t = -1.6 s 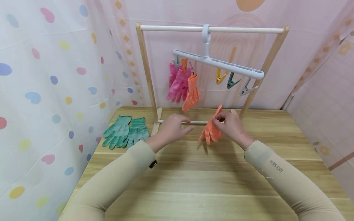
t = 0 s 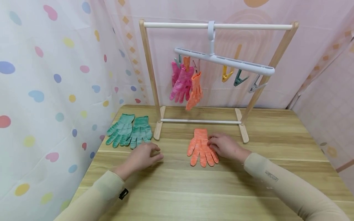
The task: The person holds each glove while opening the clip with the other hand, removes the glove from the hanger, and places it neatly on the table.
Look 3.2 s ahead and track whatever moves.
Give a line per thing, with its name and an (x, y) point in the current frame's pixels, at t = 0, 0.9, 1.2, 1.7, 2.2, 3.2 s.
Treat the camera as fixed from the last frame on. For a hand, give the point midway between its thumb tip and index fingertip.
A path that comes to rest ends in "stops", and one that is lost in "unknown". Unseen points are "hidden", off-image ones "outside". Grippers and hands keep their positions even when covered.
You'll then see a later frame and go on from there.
orange glove: (201, 147) (181, 144) (173, 141) stops
left hand: (154, 152) (157, 156) (155, 156) (154, 157) (159, 155) (173, 121)
right hand: (201, 144) (181, 144) (172, 141) (171, 140) (187, 130) (184, 101)

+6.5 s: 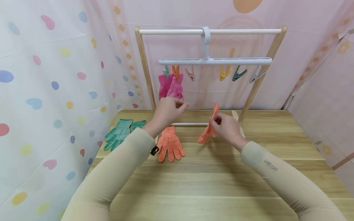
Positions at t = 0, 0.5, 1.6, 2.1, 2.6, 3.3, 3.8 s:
orange glove: (210, 126) (226, 133) (199, 147) stops
left hand: (179, 107) (174, 141) (166, 144) (167, 145) (167, 146) (159, 107) (166, 92)
right hand: (203, 122) (218, 129) (184, 138) (187, 144) (185, 143) (182, 118) (175, 98)

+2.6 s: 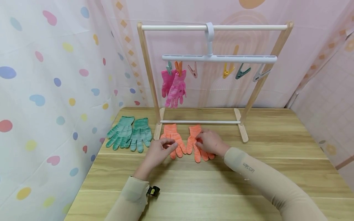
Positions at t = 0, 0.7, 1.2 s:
left hand: (169, 143) (162, 104) (169, 89)
right hand: (187, 140) (184, 115) (178, 94)

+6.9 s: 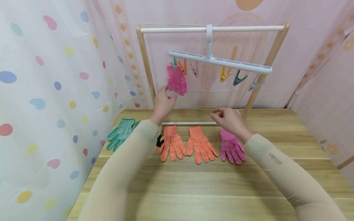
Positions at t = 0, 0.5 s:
left hand: (164, 90) (162, 76)
right hand: (203, 114) (194, 109)

